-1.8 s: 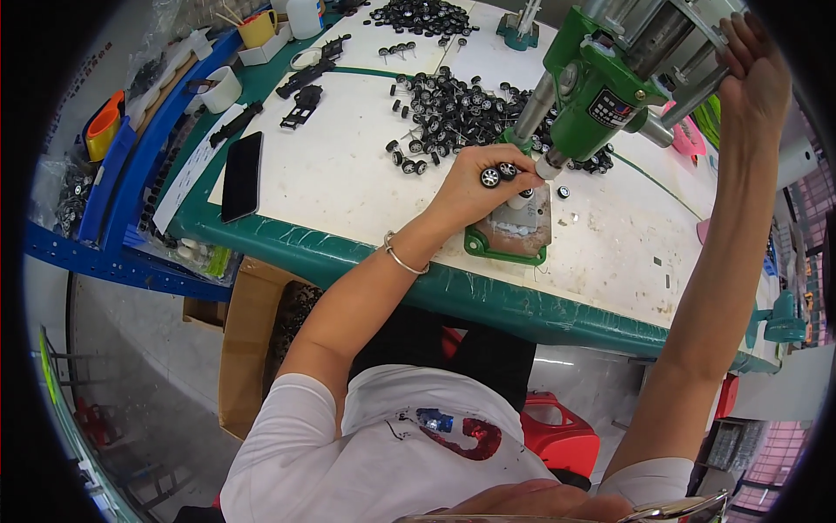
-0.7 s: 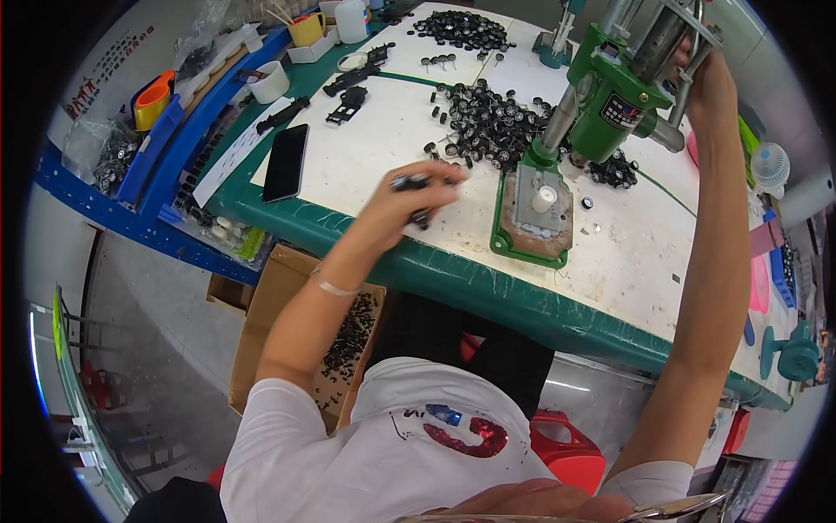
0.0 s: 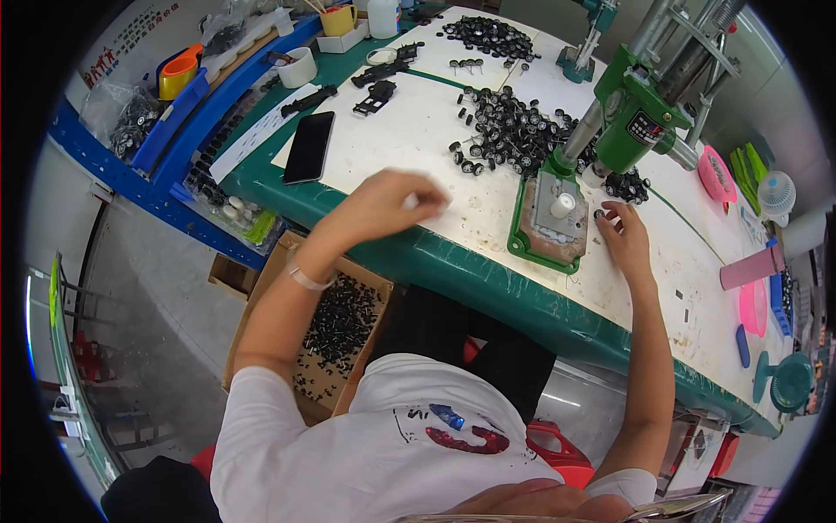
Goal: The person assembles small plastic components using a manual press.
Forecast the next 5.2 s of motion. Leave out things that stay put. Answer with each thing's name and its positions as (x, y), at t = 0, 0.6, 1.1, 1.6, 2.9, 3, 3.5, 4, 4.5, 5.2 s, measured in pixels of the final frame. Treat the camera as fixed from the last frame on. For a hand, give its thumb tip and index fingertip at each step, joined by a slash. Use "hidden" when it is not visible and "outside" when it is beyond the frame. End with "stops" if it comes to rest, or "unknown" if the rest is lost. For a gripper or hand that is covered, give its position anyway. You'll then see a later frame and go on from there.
metal press lever: (701, 115) (701, 115) (701, 115) (701, 115) (739, 107) (724, 102) (707, 116) (719, 129) (710, 107) (699, 118)
small black toy wheel: (600, 214) (600, 195) (566, 196) (566, 191) (566, 196) (566, 196) (566, 196) hidden hidden hidden
axle with black wheels: hidden (480, 152) (552, 165) (553, 173) (593, 188) (578, 185) (579, 190) (580, 194) (505, 136) (471, 173)
left hand: (439, 215)/(440, 203) (505, 156)/(504, 149) (546, 177)/(546, 170) (545, 185)/(545, 180) (592, 199)/(593, 193) (586, 197)/(586, 191) (581, 200)/(582, 194) (581, 203)/(582, 189) (520, 151)/(520, 137) (483, 183)/(474, 174)
right hand: (603, 222)/(604, 211) (601, 206)/(601, 194) (572, 212)/(570, 195) (578, 195)/(574, 197) (749, 51)/(737, 46) (728, 26)/(723, 34) unknown

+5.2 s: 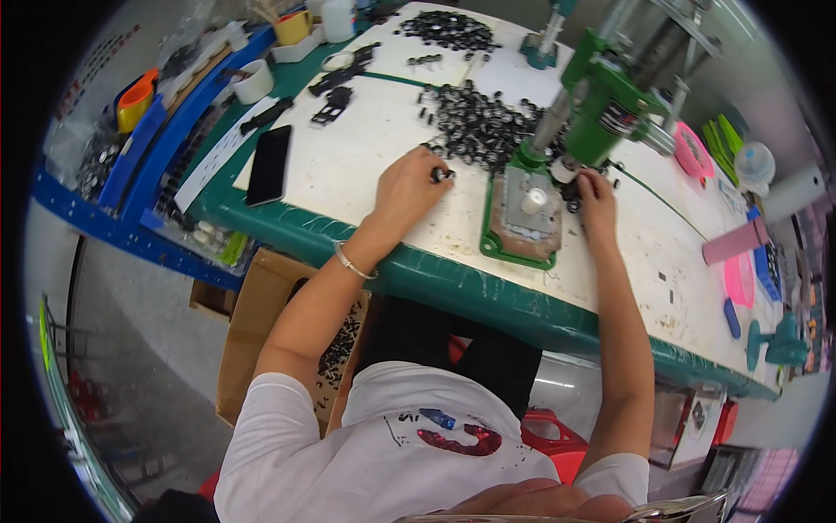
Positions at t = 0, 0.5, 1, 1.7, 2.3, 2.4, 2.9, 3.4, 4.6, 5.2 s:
metal press lever: (677, 102) (677, 102) (677, 102) (677, 102) (722, 101) (699, 83) (694, 120) (687, 104) (675, 99) (675, 99)
axle with black wheels: (438, 174) (446, 156) (476, 159) (510, 172) (542, 173) (516, 171) (520, 176) (523, 177) (411, 150) (408, 164)
small black toy wheel: hidden (585, 217) (566, 194) (540, 194) (536, 198) (536, 198) (536, 198) hidden hidden hidden
axle with black wheel: hidden (483, 166) (511, 152) (546, 176) (576, 185) (550, 180) (551, 183) (552, 171) hidden hidden
small black toy wheel: hidden hidden hidden hidden hidden hidden hidden hidden (569, 213) (540, 195)
axle with black wheel: hidden hidden hidden hidden hidden hidden hidden hidden (433, 148) (455, 170)
left hand: (450, 183)/(441, 175) (480, 176)/(484, 167) (515, 164)/(513, 158) (542, 187)/(540, 180) (567, 192)/(563, 186) (564, 193)/(560, 185) (556, 193)/(554, 187) (553, 188)/(557, 166) (431, 163)/(422, 154) (445, 179)/(448, 159)
right hand: (583, 179)/(581, 174) (579, 223)/(583, 207) (573, 195)/(569, 186) (552, 199)/(556, 177) (719, 43)/(707, 38) (715, 28)/(702, 25) (775, 80)/(768, 114) (725, 25)/(724, 44) (572, 224)/(573, 210) (547, 207)/(546, 191)

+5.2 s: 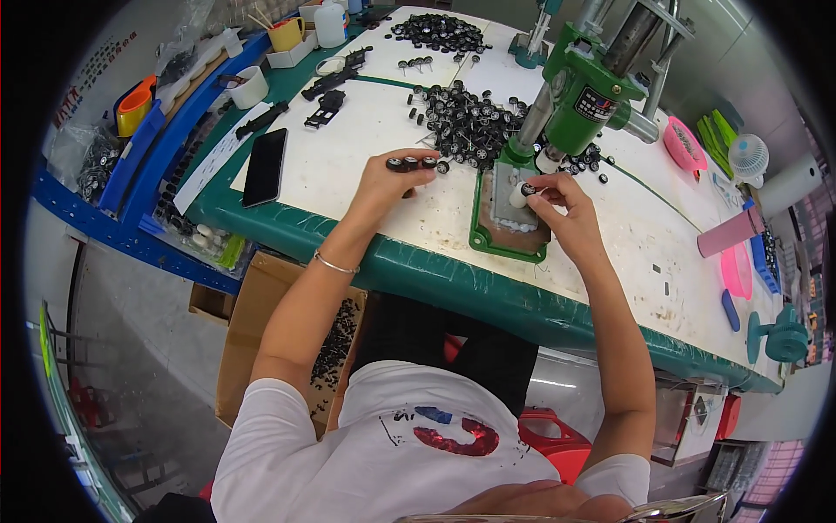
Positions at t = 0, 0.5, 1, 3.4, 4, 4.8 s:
axle with black wheels: (397, 163) (432, 163) (466, 159) (484, 148) (409, 144) (433, 155)
axle with black wheel: (443, 167) (477, 157) (508, 162) hidden hidden hidden
small black toy wheel: hidden hidden hidden (556, 227) (556, 227) (525, 187)
left hand: (433, 176)/(437, 157) (479, 173)/(482, 152) (507, 175)/(510, 157) (513, 156)/(517, 138) (424, 154)/(419, 146) (413, 159)/(411, 153)
right hand: (534, 201)/(534, 185) (531, 180)/(534, 194) (528, 183)/(541, 201) (693, 17)/(681, 17) (583, 204)/(579, 198) (530, 179)/(523, 180)

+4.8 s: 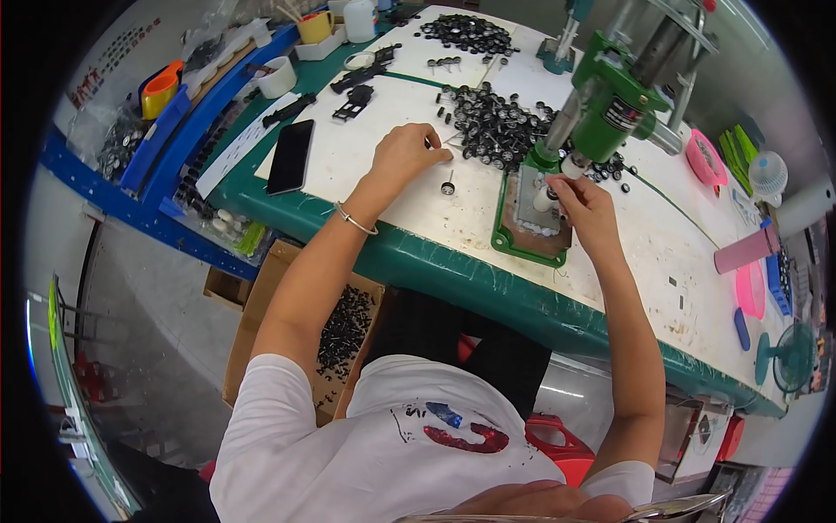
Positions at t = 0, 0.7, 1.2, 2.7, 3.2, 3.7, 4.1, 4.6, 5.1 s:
axle with black wheels: (463, 153) (492, 169) (533, 174) (537, 168) (422, 150) (433, 169) (494, 158) (520, 176) (528, 168)
axle with black wheel: (448, 187) (448, 187) (448, 187) (448, 187) (448, 187) (466, 177) (532, 153) (559, 173) (565, 170)
small black toy wheel: hidden hidden hidden hidden hidden (587, 203) (560, 188) (552, 194) (552, 194)
left hand: (442, 156)/(440, 151) (526, 181)/(527, 177) (566, 186)/(566, 180) (565, 187)/(565, 169) (429, 161)/(444, 154) (449, 179)/(452, 175) (529, 170)/(527, 166) (551, 187)/(549, 177) (561, 185)/(559, 179)
right hand: (557, 184)/(550, 184) (676, 180)/(661, 172) (719, 74)/(696, 67) (729, 31)/(725, 44) (672, 121)/(657, 117) (587, 211)/(590, 204) (571, 186)/(567, 185) (611, 170)/(601, 165) (716, 51)/(693, 39)

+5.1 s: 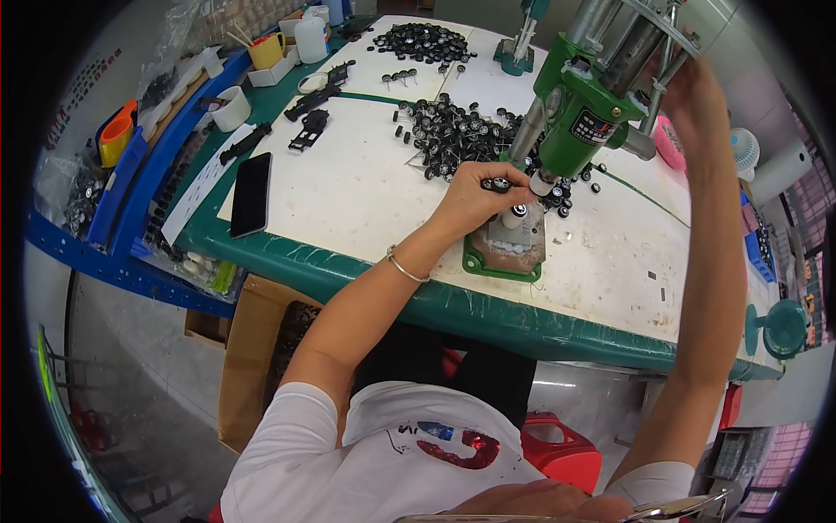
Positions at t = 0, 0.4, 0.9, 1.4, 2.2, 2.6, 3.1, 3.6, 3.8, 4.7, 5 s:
metal press lever: (656, 102) (662, 107) (662, 127) (674, 145) (656, 95) stops
axle with black wheels: (492, 184) (499, 186) (495, 190) (505, 188) (312, 311) hidden hidden hidden hidden hidden hidden
axle with black wheels: hidden hidden hidden hidden hidden hidden (465, 175) (439, 189) (448, 185) (457, 205) (462, 200)
small black toy wheel: hidden hidden hidden hidden hidden hidden (566, 210) (569, 205) (567, 204) (522, 210) (518, 209)
left hand: (529, 198)/(526, 191) (537, 200)/(534, 190) (532, 204)/(530, 194) (536, 203)/(537, 179) (336, 335)/(334, 321) (375, 324)/(384, 296) (462, 180)/(463, 172) (443, 201)/(437, 189) (439, 187)/(434, 177) (453, 194)/(452, 185) (464, 207)/(472, 192)
right hand: (685, 42)/(659, 31) (697, 24)/(689, 27) (749, 74)/(747, 112) (763, 106)/(749, 142) (668, 49)/(650, 44) (592, 168)/(590, 166) (565, 213)/(570, 205) (570, 214)/(572, 204) (568, 214)/(569, 205) (520, 218)/(520, 203) (522, 214)/(519, 203)

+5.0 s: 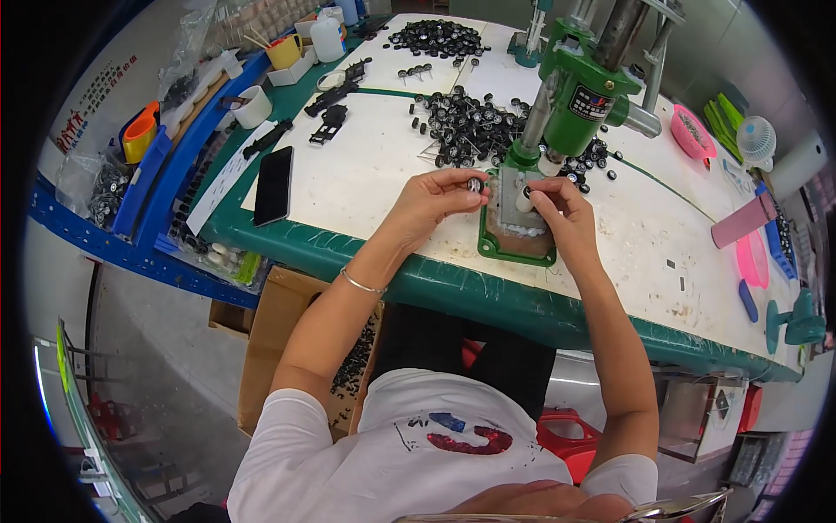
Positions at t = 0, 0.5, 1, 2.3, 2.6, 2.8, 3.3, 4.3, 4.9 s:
metal press lever: (654, 76) (654, 76) (654, 76) (650, 96) (652, 84) (652, 78) (645, 74) stops
axle with black wheels: (474, 186) (510, 171) (541, 176) (542, 185) (537, 171) (469, 141) (454, 181) (476, 178) (515, 175)
axle with black wheel: hidden hidden hidden hidden hidden (473, 187) (471, 185) (504, 169) (541, 176)
left hand: (475, 192)/(484, 178) (511, 181)/(514, 170) (545, 183)/(545, 177) (544, 192)/(543, 182) (545, 189)/(544, 170) (493, 151)/(496, 138) (472, 191)/(467, 182) (506, 181)/(507, 177) (544, 190)/(543, 181)
right hand: (534, 199)/(531, 189) (585, 185)/(582, 166) (688, 42)/(658, 37) (768, 82)/(765, 119) unknown

